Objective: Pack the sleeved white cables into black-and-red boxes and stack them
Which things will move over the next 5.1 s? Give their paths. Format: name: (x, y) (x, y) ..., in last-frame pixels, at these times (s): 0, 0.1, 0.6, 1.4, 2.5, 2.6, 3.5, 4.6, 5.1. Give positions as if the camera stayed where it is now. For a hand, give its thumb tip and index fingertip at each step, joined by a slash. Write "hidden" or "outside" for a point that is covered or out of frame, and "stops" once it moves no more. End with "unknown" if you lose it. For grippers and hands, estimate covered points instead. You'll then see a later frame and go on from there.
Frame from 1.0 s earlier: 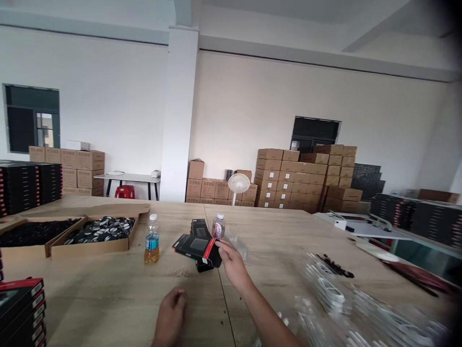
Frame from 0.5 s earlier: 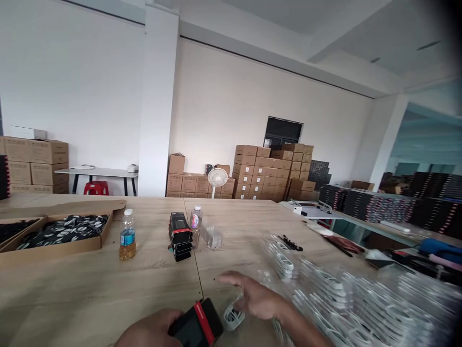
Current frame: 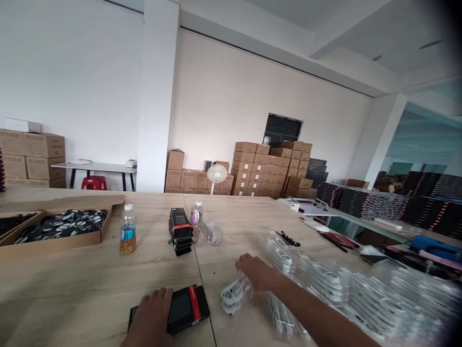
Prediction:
black-and-red box: (173, 309) (173, 308) (165, 298) (183, 290) (181, 302) (181, 302) (180, 313) (100, 296) outside
sleeved white cable: (234, 291) (231, 280) (207, 281) (184, 285) hidden hidden hidden hidden hidden
left hand: (163, 338)/(174, 296) (161, 332)/(173, 290) (160, 313)/(172, 278) (178, 285)/(171, 260) (170, 288)/(176, 284) stops
right hand: (257, 293)/(237, 273) (253, 290)/(237, 265) (235, 280)/(218, 263) (195, 282)/(189, 261) (198, 288)/(190, 278) (198, 288)/(190, 282) (190, 285)/(187, 288) (110, 292)/(112, 262) outside

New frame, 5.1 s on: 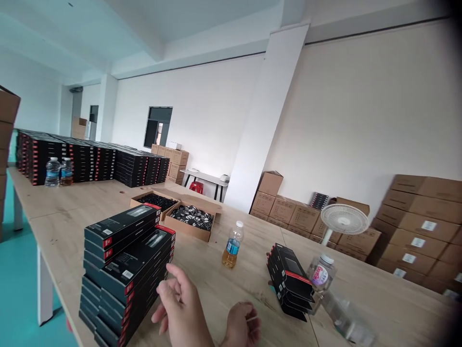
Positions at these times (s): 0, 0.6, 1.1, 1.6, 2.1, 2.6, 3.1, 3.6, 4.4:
black-and-red box: (292, 265) (293, 272) (292, 329) outside outside outside outside outside outside
left hand: (250, 304)/(249, 304) (261, 318)/(257, 319) outside/(276, 316) outside outside outside/(300, 342) outside outside (290, 344)/(275, 317)
right hand: (160, 278)/(168, 265) (309, 302)/(300, 288) outside outside outside outside outside outside outside

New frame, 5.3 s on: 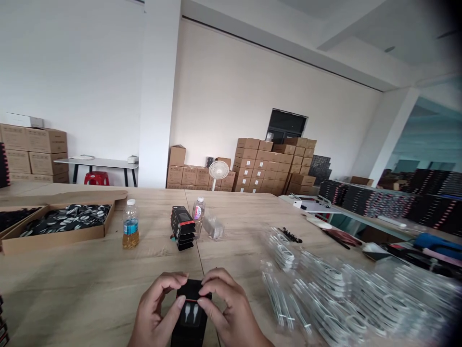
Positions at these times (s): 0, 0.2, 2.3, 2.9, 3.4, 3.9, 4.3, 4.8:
black-and-red box: (190, 313) (192, 316) outside outside outside outside outside hidden
black-and-red box: (182, 215) (182, 215) (182, 215) (182, 215) (182, 215) (182, 215) (182, 217) (177, 257)
left hand: (180, 296)/(182, 288) (182, 296)/(188, 282) (156, 254)/(155, 257) (158, 256)/(157, 258) unknown
right hand: (203, 299)/(199, 297) (201, 295)/(198, 292) outside/(10, 261) outside outside (129, 238)/(128, 223) (185, 224)/(185, 222) (197, 254)/(196, 258)

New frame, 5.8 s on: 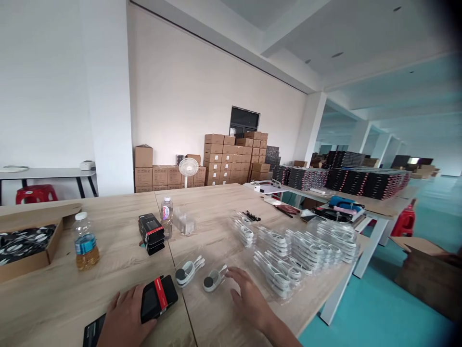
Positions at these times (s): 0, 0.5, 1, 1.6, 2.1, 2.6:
black-and-red box: (141, 308) (142, 302) (141, 325) (161, 319) (152, 280) (159, 302)
sleeved white cable: (215, 279) (219, 278) (220, 298) (171, 316) (148, 292) hidden
left hand: (145, 317)/(146, 286) (147, 308)/(152, 276) (146, 341)/(164, 300) (161, 331)/(174, 295) (156, 290)/(141, 268) (149, 293)/(160, 284)
right hand: (236, 296)/(222, 276) (236, 276)/(234, 277) (239, 322)/(232, 292) (199, 339)/(186, 286) (166, 287)/(158, 276) (179, 284)/(170, 280)

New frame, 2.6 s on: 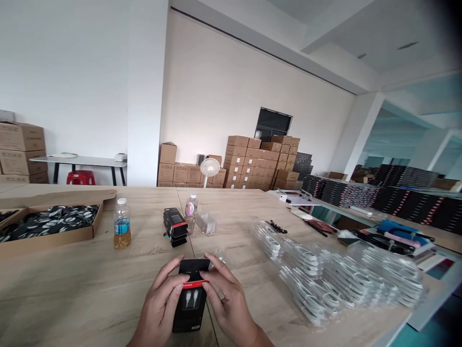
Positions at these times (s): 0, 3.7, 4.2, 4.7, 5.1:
black-and-red box: (191, 295) outside outside outside hidden
black-and-red box: (175, 219) (175, 219) (175, 219) (164, 237) (154, 254)

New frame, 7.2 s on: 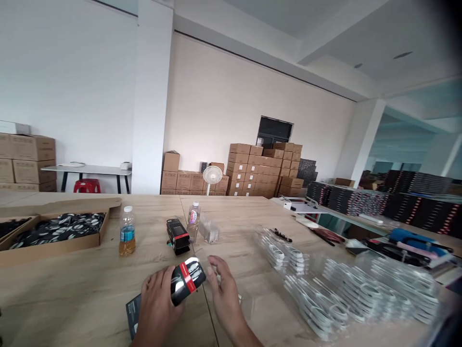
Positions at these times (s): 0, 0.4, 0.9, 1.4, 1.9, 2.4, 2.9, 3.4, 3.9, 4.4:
black-and-red box: (170, 292) (179, 283) (187, 294) (191, 298) (191, 293) (184, 279) (125, 306) outside outside outside
left hand: (175, 294)/(175, 268) (177, 282)/(168, 259) (177, 286)/(185, 281) (180, 291)/(186, 280) (179, 290)/(187, 283) (178, 300)/(174, 263) (134, 311)/(131, 285) outside (148, 299)/(148, 277) (182, 282)/(187, 278)
right hand: (205, 268)/(202, 259) (191, 278)/(191, 258) (205, 281)/(198, 277) (198, 288)/(196, 283) (203, 286)/(196, 280) (193, 266)/(191, 259) (193, 280)/(188, 281) (193, 280)/(189, 279) (194, 280)/(189, 283) (193, 282)/(187, 285)

